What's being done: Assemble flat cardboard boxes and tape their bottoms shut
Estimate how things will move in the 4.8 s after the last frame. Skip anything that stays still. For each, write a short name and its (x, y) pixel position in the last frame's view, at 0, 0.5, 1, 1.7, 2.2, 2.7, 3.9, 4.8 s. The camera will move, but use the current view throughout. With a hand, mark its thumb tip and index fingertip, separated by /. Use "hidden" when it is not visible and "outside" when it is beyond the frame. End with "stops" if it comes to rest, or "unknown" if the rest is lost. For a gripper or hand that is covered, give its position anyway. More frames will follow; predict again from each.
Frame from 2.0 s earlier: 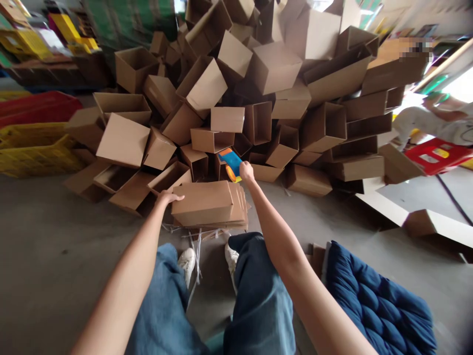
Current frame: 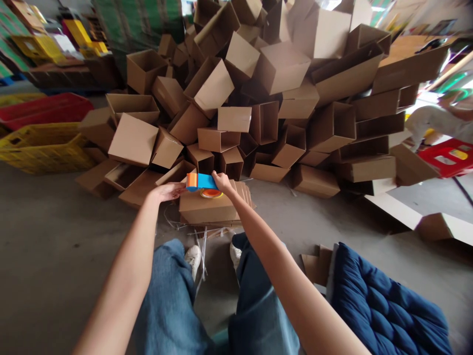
orange and blue tape dispenser: (205, 183) (205, 183) (205, 183) (219, 183) stops
right hand: (213, 171)/(216, 182) (212, 171)/(213, 184) (213, 168)/(214, 182) (225, 167)/(227, 180) (221, 171)/(223, 180) stops

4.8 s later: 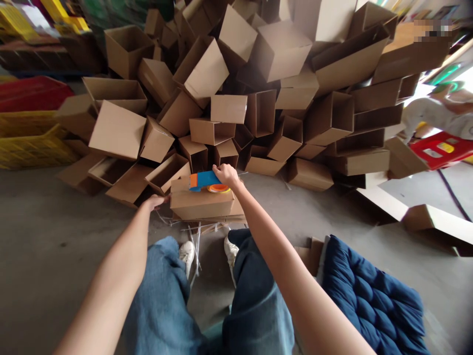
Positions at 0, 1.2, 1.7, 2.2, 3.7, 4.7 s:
orange and blue tape dispenser: (209, 180) (209, 180) (209, 180) (210, 179) (227, 177) (267, 174)
right hand: (214, 165)/(216, 174) (213, 165)/(217, 174) (213, 165)/(216, 174) (213, 165)/(215, 175) (228, 164)/(233, 177) (264, 176)/(274, 177)

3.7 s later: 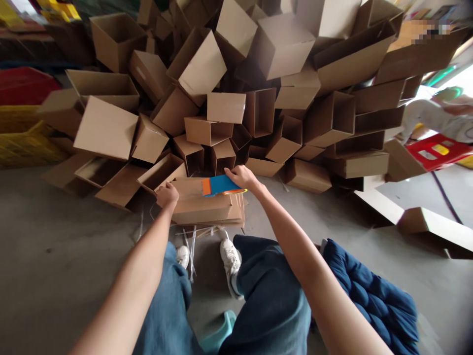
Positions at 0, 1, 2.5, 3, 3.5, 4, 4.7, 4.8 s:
orange and blue tape dispenser: (222, 185) (266, 181) (238, 194) (230, 202) stops
right hand: (224, 169)/(230, 181) (262, 181)/(273, 182) (234, 197)/(237, 198) (225, 167)/(224, 159) (191, 178)/(192, 175) (186, 171)/(184, 163) (201, 172)/(198, 161) (204, 172)/(200, 161)

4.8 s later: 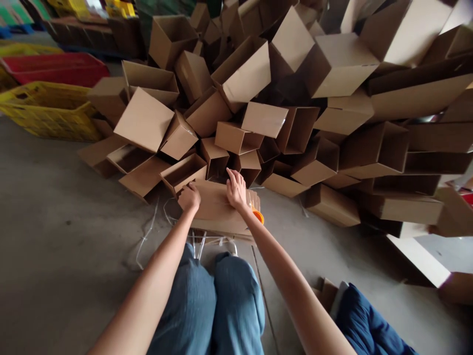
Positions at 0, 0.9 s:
left hand: (189, 186)/(187, 191) (176, 191)/(180, 199)

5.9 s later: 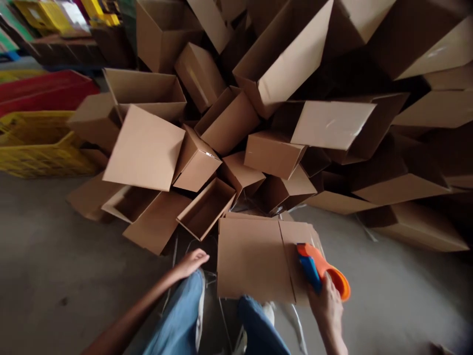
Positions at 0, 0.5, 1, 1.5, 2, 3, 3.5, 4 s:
orange and blue tape dispenser: (321, 270) (322, 273) (319, 269) (320, 270) (321, 266) (332, 282) (319, 261) (319, 261)
flattened brown cardboard box: (265, 258) (266, 257) (269, 252) (267, 250) (263, 242) (273, 226) (262, 230) (264, 250)
left hand: (209, 255)/(206, 258) (224, 258)/(221, 265) (226, 244)/(221, 252) (227, 251)/(218, 258) (223, 240)/(220, 228) (212, 218)/(216, 219) (205, 214)/(200, 221) (188, 236)/(198, 232)
right hand: (307, 281)/(315, 272) (357, 295)/(355, 288) (314, 275)/(330, 269) (307, 282)/(315, 282) (313, 278)/(320, 291) (319, 285)/(323, 293) (373, 266)/(352, 241) (357, 258)/(335, 260)

